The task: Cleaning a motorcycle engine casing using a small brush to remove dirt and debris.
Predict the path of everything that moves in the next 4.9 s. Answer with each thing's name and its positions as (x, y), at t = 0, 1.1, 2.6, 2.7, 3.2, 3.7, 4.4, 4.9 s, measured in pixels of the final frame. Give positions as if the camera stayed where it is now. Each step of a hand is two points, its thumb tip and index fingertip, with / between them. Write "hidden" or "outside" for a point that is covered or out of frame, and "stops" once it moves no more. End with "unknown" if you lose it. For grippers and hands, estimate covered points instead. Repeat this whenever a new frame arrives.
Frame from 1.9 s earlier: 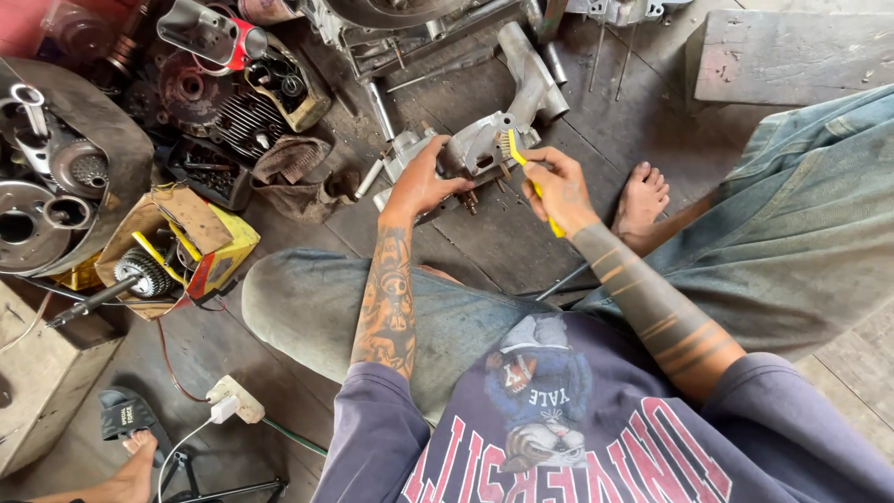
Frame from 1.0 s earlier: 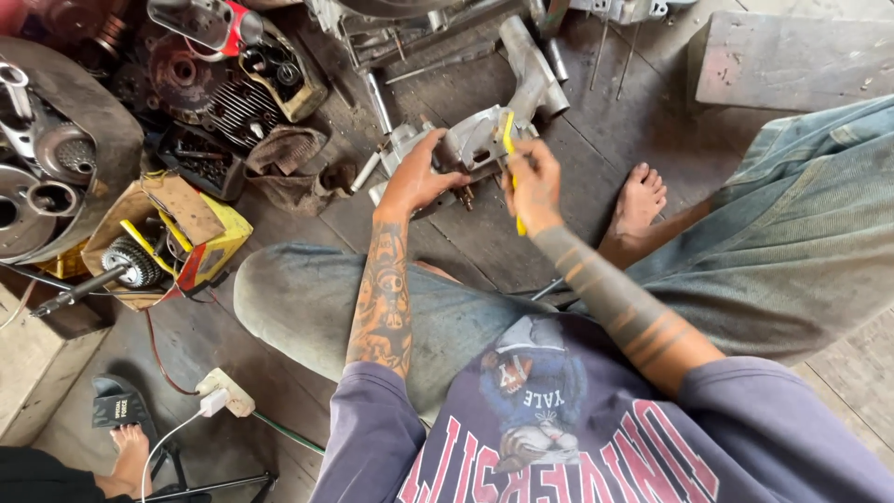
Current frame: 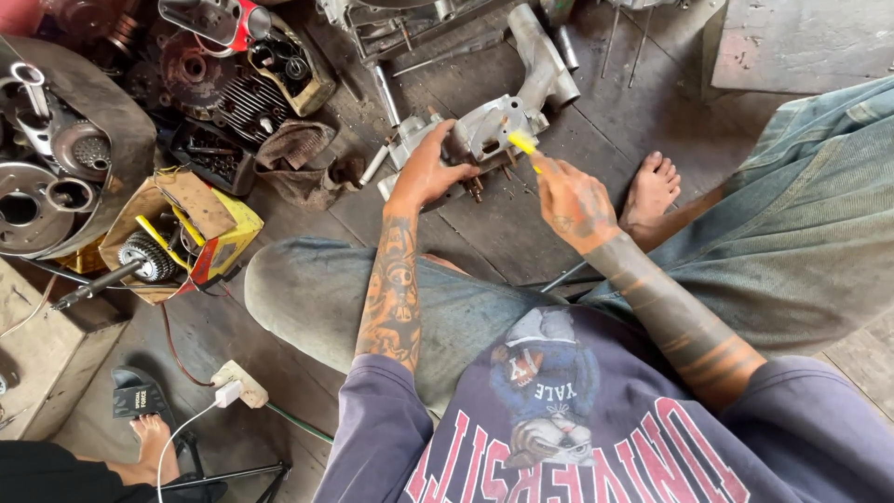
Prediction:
yellow-handled wire brush: (535, 159) (510, 139) (511, 126) (498, 140) (485, 128) (492, 126) (532, 129) (533, 127)
left hand: (479, 171)/(453, 122) (478, 171)/(457, 123) (480, 170)/(446, 140) stops
right hand: (545, 179)/(535, 155) (519, 159)/(508, 138) (526, 135)/(518, 113) (506, 153)/(494, 138) (499, 136)/(480, 116) (506, 128)/(500, 129) (545, 132)/(537, 127) (527, 132)/(520, 131)

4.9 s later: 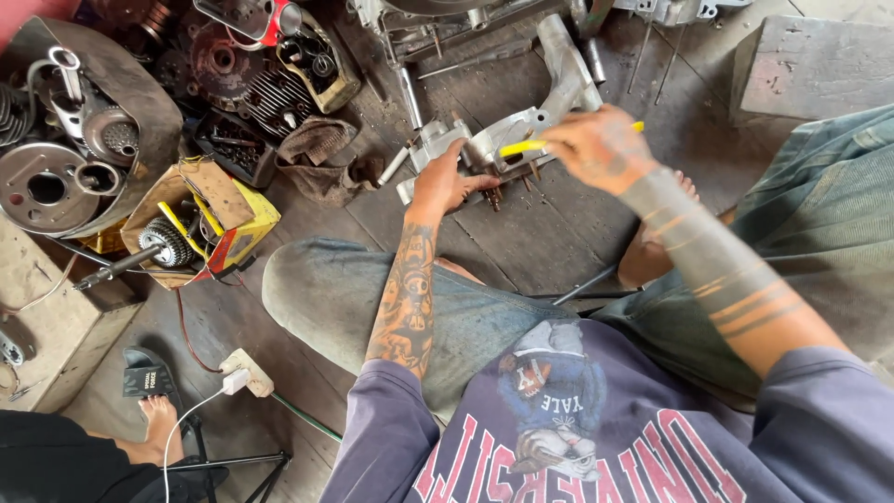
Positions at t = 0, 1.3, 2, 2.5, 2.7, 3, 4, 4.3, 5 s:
yellow-handled wire brush: (556, 141) (578, 78) (561, 90) (542, 93) (535, 124) (522, 122) (550, 73) (556, 62) (552, 72)
silver engine casing half with mounting arm: (499, 140) (499, 154) (499, 154) (488, 159) (500, 154) (493, 152) (498, 138) (496, 141) (506, 144)
left hand: (503, 185)/(465, 141) (440, 232)/(406, 186) (403, 157)/(374, 123) (430, 163)/(411, 131) (427, 176)/(410, 148) (426, 184)/(409, 155) (418, 201)/(403, 191) (418, 204)/(404, 192) (430, 202)/(413, 185)
right hand: (550, 145)/(543, 144) (586, 76)/(576, 88) (548, 102)/(550, 103) (535, 107)/(530, 104) (530, 130)/(524, 132) (518, 135)/(514, 137) (553, 74)/(540, 83) (557, 66)/(546, 73) (548, 85)/(547, 82)

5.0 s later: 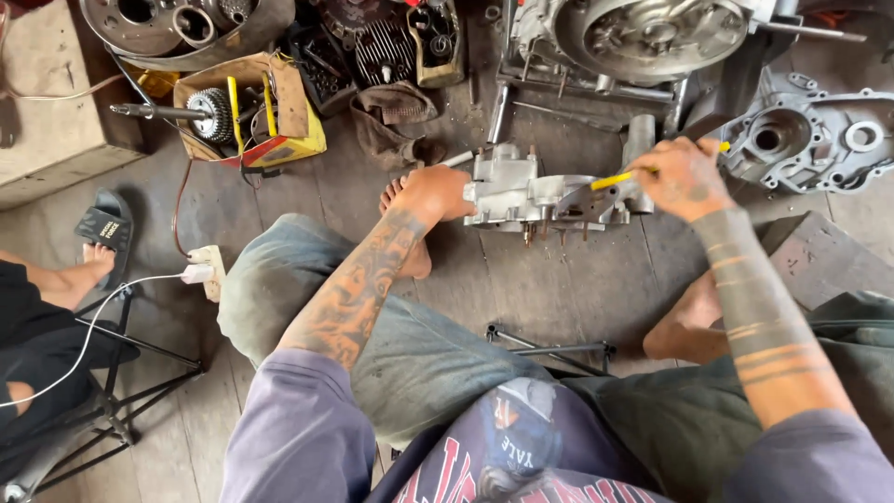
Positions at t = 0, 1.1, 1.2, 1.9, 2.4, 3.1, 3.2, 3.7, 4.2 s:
yellow-handled wire brush: (645, 169) (628, 179) (591, 197) (598, 198) (647, 180) (632, 183) (652, 180) (600, 208) (648, 182)
left hand: (473, 210)/(463, 184) (475, 212)/(467, 187) (475, 214)/(464, 191) (486, 222)/(475, 197) (486, 219)/(468, 207) (484, 208)/(465, 201) (487, 209)/(468, 200) (484, 208)/(464, 204) (486, 208)/(468, 196)
right hand: (636, 177)/(636, 174) (617, 182)/(617, 181) (584, 192)/(583, 196) (582, 205)/(586, 204) (628, 179)/(631, 182) (616, 185)/(615, 185) (641, 181)/(642, 182) (582, 203)/(589, 208) (633, 181)/(629, 180)

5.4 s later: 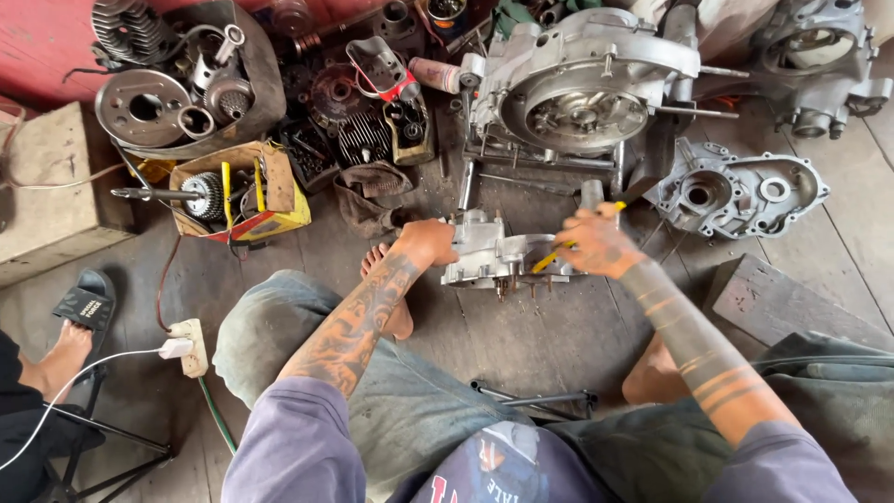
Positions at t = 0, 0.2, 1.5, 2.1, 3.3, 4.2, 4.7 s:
yellow-handled wire brush: (570, 245) (582, 230) (636, 300) (588, 317) (628, 289) (619, 297) (602, 291)
silver engine casing half with mounting arm: (520, 256) (515, 253) (525, 251) (534, 267) (540, 285) (543, 307) (547, 290)
left hand: (455, 257)/(440, 242) (449, 255)/(436, 244) (431, 281)/(442, 245) (445, 255)/(432, 255) (459, 322)/(449, 321) (466, 361)/(449, 352) (475, 348)/(463, 339)
right hand: (560, 245)/(567, 243) (569, 234)/(580, 237) (618, 289)/(623, 287) (585, 300)/(593, 294) (612, 274)/(615, 280) (608, 278)/(606, 280) (590, 269)/(593, 282)

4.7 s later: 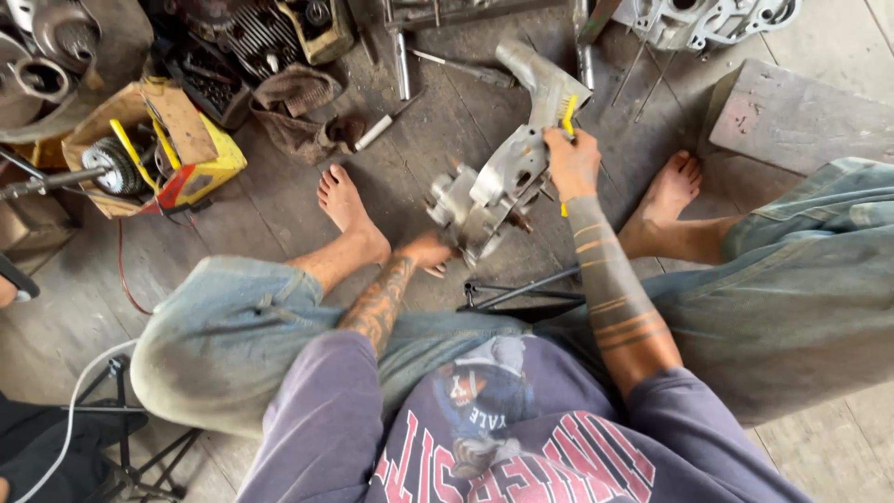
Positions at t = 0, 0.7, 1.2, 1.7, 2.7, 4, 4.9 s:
yellow-handled wire brush: (567, 151) (537, 31) (556, 41) (609, 79) (586, 152) (558, 160) (558, 150)
silver engine casing half with mounting arm: (508, 170) (499, 118) (510, 118) stops
left hand: (458, 253)/(446, 247) (491, 206)/(483, 206) (503, 200)/(504, 201) (509, 208)/(491, 232) (360, 208)/(335, 191) (456, 271)/(442, 253) (456, 266)/(446, 243)
right hand: (547, 131)/(555, 143) (521, 38)/(525, 46) (530, 23)/(547, 20) (589, 61)/(587, 64) (600, 165)/(590, 157) (592, 165)/(563, 157) (583, 155)/(565, 150)

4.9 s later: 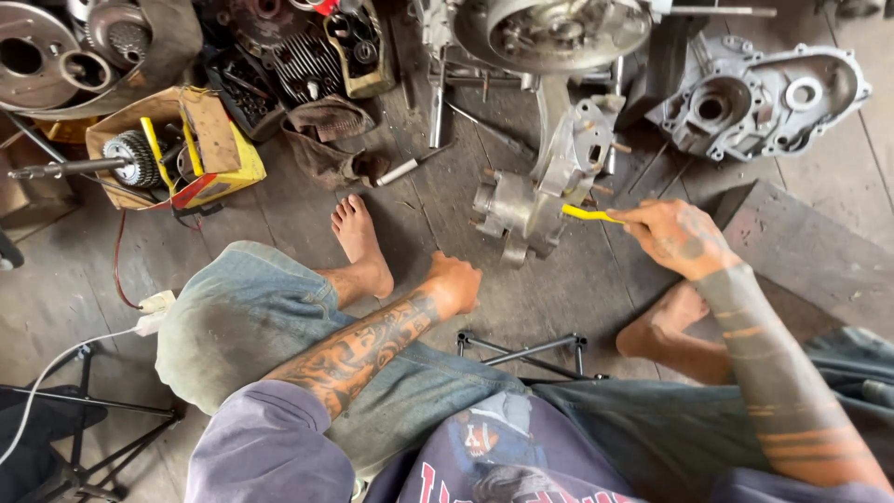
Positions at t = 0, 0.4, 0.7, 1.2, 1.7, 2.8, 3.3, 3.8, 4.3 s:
right hand: (634, 228)/(616, 218) (623, 223)/(608, 214) (630, 220)/(614, 213) (636, 220)/(612, 210) (636, 216)/(611, 203) (632, 230)/(612, 218) (651, 233)/(632, 222) (633, 229)/(611, 216) (647, 228)/(628, 220)

